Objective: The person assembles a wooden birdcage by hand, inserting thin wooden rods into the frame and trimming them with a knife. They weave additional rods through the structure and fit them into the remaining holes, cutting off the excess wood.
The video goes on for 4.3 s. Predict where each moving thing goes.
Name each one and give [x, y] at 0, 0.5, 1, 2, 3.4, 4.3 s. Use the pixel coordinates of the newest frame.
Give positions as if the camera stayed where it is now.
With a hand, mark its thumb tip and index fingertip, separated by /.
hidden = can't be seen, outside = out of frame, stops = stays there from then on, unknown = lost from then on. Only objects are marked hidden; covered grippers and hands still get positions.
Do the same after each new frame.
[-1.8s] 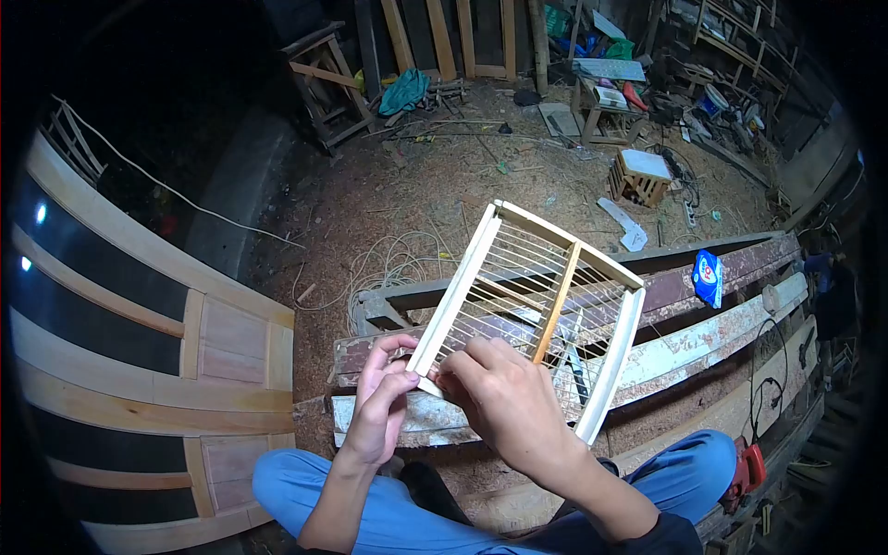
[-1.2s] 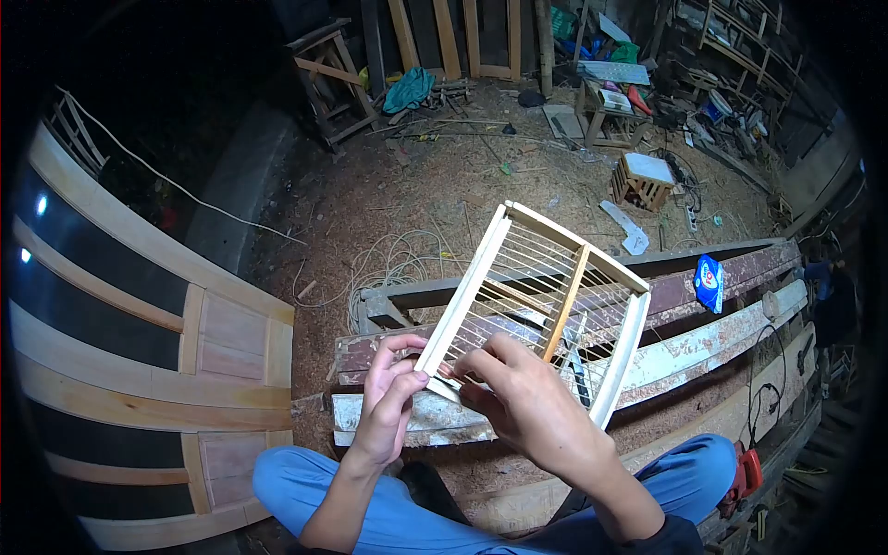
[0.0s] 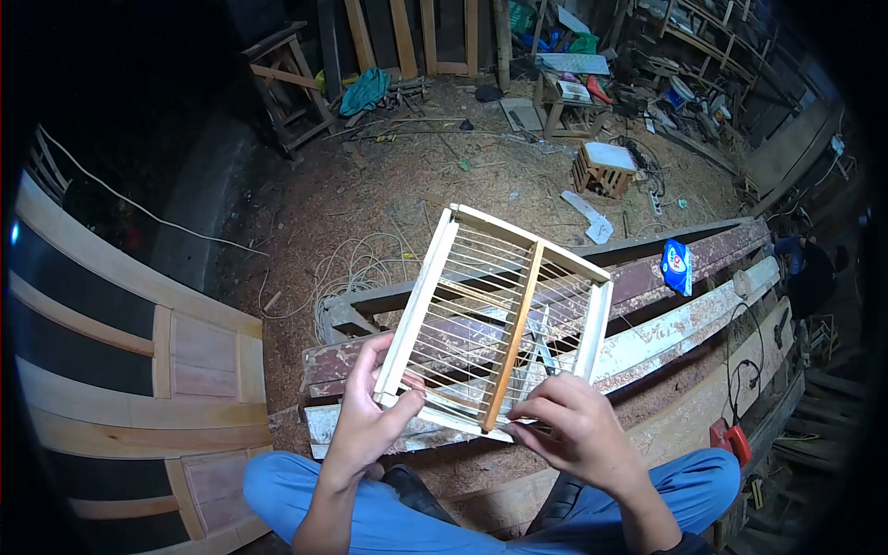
wooden birdcage frame: [493, 326] [503, 326] [501, 330] [475, 325] [463, 325] [462, 325]
left hand: [421, 388]/[399, 333] [430, 392]/[407, 331] [444, 396]/[388, 342] [439, 413]/[434, 405] [428, 412]/[425, 403] [430, 411]/[425, 404]
right hand: [515, 426]/[521, 413] [536, 434]/[526, 420] [528, 436]/[518, 420] [502, 432]/[499, 421] [478, 430]/[479, 411] [504, 426]/[498, 413]

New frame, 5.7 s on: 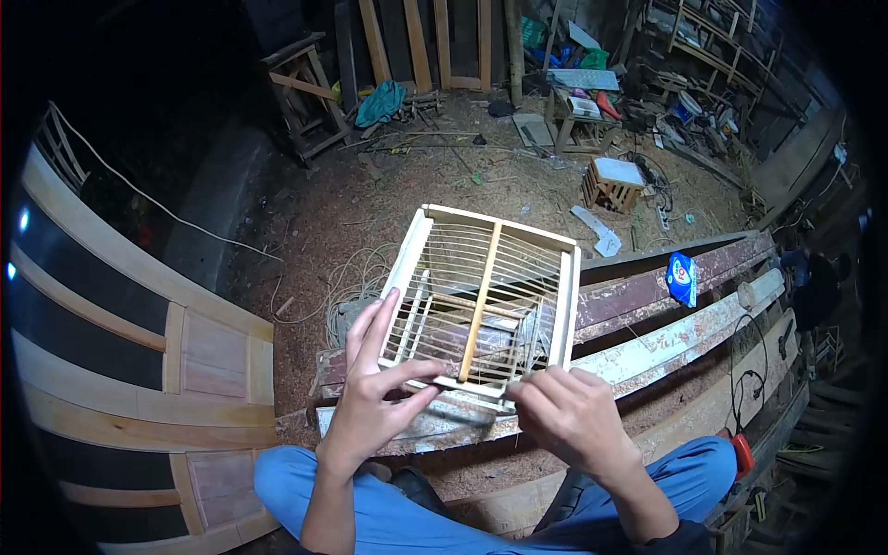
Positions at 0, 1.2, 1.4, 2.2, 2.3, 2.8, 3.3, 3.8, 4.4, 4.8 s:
wooden birdcage frame: [480, 316] [491, 329] [515, 319] [497, 354] [499, 352] [497, 370] [513, 370] [484, 355] [446, 374] [447, 371]
left hand: [433, 394]/[441, 368] [391, 353]/[356, 294] [404, 347]/[364, 282] [422, 350]/[378, 273] [424, 356]/[377, 274] [433, 354]/[410, 296] [462, 337]/[445, 285] [462, 363]/[427, 294] [409, 361]/[389, 326] [414, 351]/[395, 322]
right hand: [527, 411]/[515, 395] [607, 321]/[632, 301] [648, 313]/[672, 294] [601, 335]/[595, 304] [603, 327]/[595, 300] [571, 341]/[586, 302] [581, 342]/[591, 304] [566, 337]/[565, 298] [507, 356]/[499, 324] [486, 361]/[489, 331]

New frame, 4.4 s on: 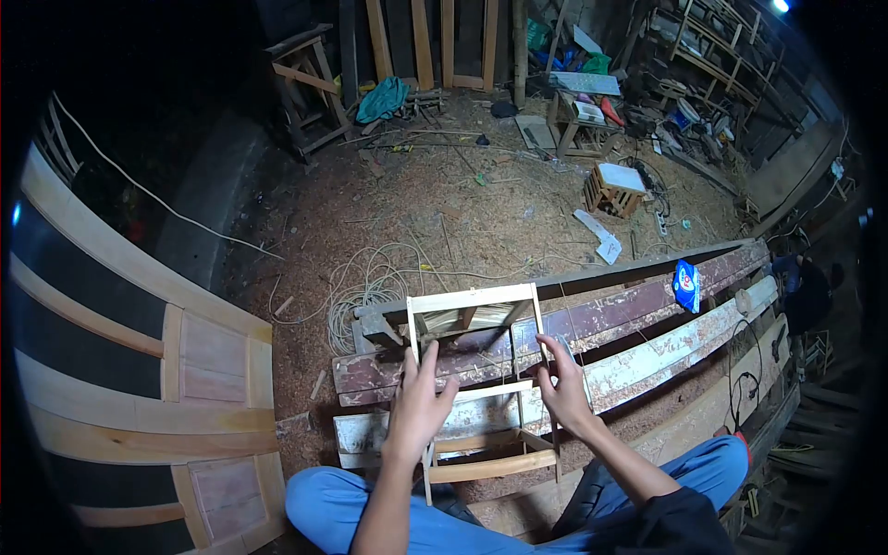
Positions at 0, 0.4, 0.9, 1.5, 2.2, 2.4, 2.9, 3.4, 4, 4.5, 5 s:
thin wooden rod: hidden hidden hidden [544, 370] [544, 370] [544, 370] [544, 370] [544, 370] [570, 398] [558, 391] [554, 377]
left hand: [457, 373]/[432, 337] [462, 362]/[436, 332] [545, 386]/[527, 349] [610, 368]/[596, 342] [551, 372]/[539, 369] [548, 371]/[540, 370] [552, 362]/[545, 365] [575, 348]/[567, 347] [602, 362]/[593, 357] [593, 363]/[585, 360] [561, 376]/[558, 373]
right hand: [546, 364]/[541, 333] [530, 370]/[531, 340] [572, 397]/[563, 358] [598, 376]/[589, 363] [575, 379]/[575, 365] [574, 379]/[575, 363] [582, 377]/[579, 364] [588, 385]/[581, 375] [602, 397]/[600, 394] [596, 397]/[594, 396] [589, 398]/[585, 401]

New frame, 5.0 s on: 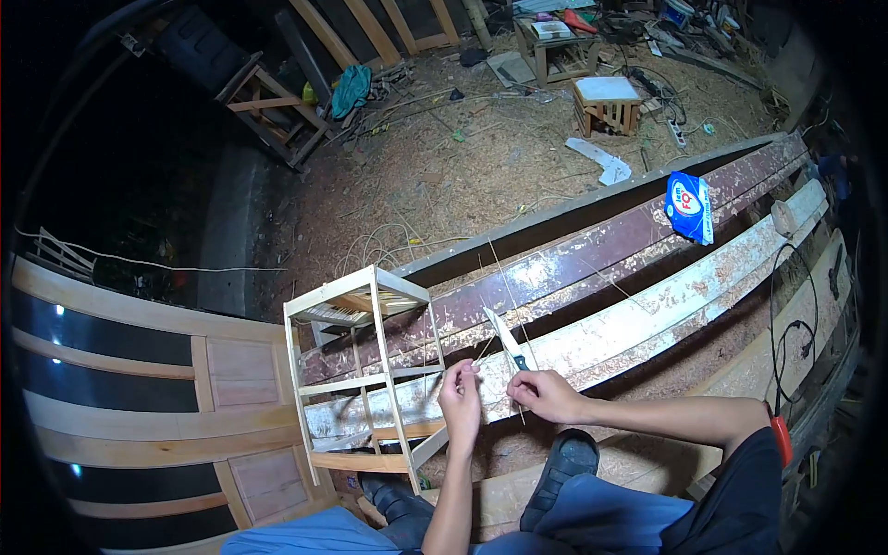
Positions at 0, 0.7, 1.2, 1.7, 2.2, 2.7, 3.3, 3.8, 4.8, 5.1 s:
wooden birdcage frame: [366, 372] [366, 372] [366, 372] [366, 372] [366, 372] [366, 372] [366, 372] [366, 371] [329, 319] [319, 324]
thin wooden rod: [505, 354] [488, 344] [477, 346] [465, 322] [482, 351] [471, 364] [443, 367] [421, 377] [413, 323] [322, 359]
left hand: [467, 363]/[471, 357] [495, 354]/[496, 349] [480, 357]/[477, 355] [493, 360]/[490, 355] [476, 349]/[479, 342] [464, 359]/[469, 353] [385, 368]/[366, 345] [374, 371]/[370, 370] [289, 389]/[289, 375] [277, 384]/[258, 348]
right hand: [510, 390]/[512, 392] [520, 378]/[520, 381] [561, 338]/[568, 341] [513, 379]/[512, 370] [506, 408]/[508, 400] [483, 404]/[488, 402] [435, 386]/[434, 392] [403, 398]/[404, 394] [365, 391]/[366, 372] [291, 401]/[286, 381]

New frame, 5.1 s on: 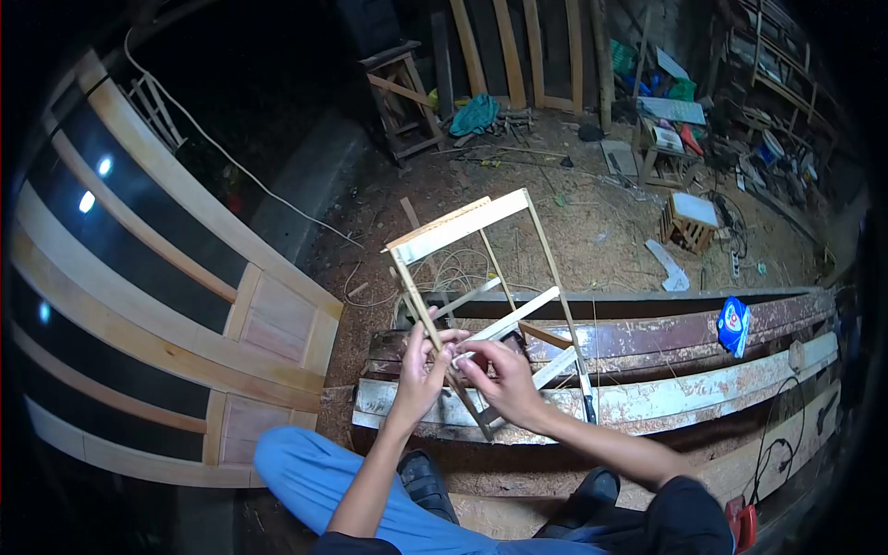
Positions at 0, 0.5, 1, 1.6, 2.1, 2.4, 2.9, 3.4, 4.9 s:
wooden birdcage frame: [483, 308] [480, 308] [478, 310] [479, 313] [479, 313] [479, 309] [483, 307] [456, 312] [453, 330]
thin wooden rod: [451, 340] [444, 345] [433, 338] [431, 339] [425, 325] [464, 307] [500, 287] [584, 244] [512, 264]
left hand: [450, 342]/[435, 305] [432, 353]/[424, 322] [433, 344]/[434, 323] [440, 350]/[436, 333] [438, 348]/[433, 329] [436, 347]/[431, 325] [435, 371]/[432, 356] [408, 366]/[408, 353] [515, 405]/[512, 388]
right hand: [462, 361]/[463, 343] [446, 370]/[454, 350] [450, 373]/[447, 345] [449, 384]/[445, 350] [465, 405]/[472, 388] [475, 389]/[482, 368] [483, 377]/[499, 358] [542, 343]/[561, 305] [534, 361]/[536, 356]

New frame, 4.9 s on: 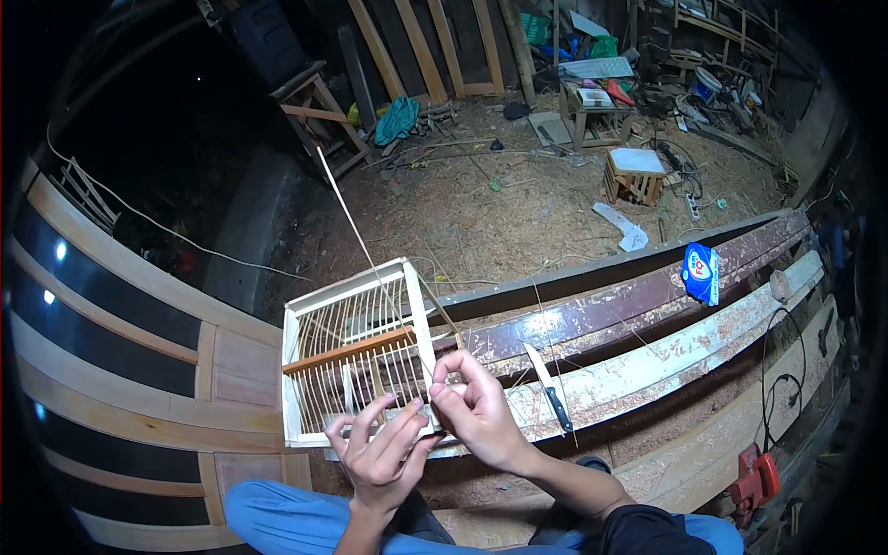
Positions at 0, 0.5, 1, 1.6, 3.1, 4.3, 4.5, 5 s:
wooden birdcage frame: [368, 358] [378, 381] [376, 388] stops
black-handled knife: [549, 387] [549, 387] [549, 387] [549, 387] [528, 349] [344, 404] [380, 357] [383, 382]
thin wooden rod: [382, 284] [449, 270] [575, 291] [560, 333] [516, 251] [423, 222] [406, 248] [413, 227]
left hand: [430, 432]/[419, 416] [447, 432]/[442, 415] [546, 423]/[558, 403] [549, 386]/[546, 379] [512, 373]/[510, 360] [352, 413]/[375, 383] [345, 404]/[373, 387] [365, 408]/[382, 395]
right hand: [431, 386]/[434, 380] [482, 356]/[486, 351] [565, 370]/[567, 372] [552, 376]/[555, 370] [545, 372]/[535, 350] [380, 432]/[395, 392] [402, 379]/[420, 347] [417, 392]/[436, 354]

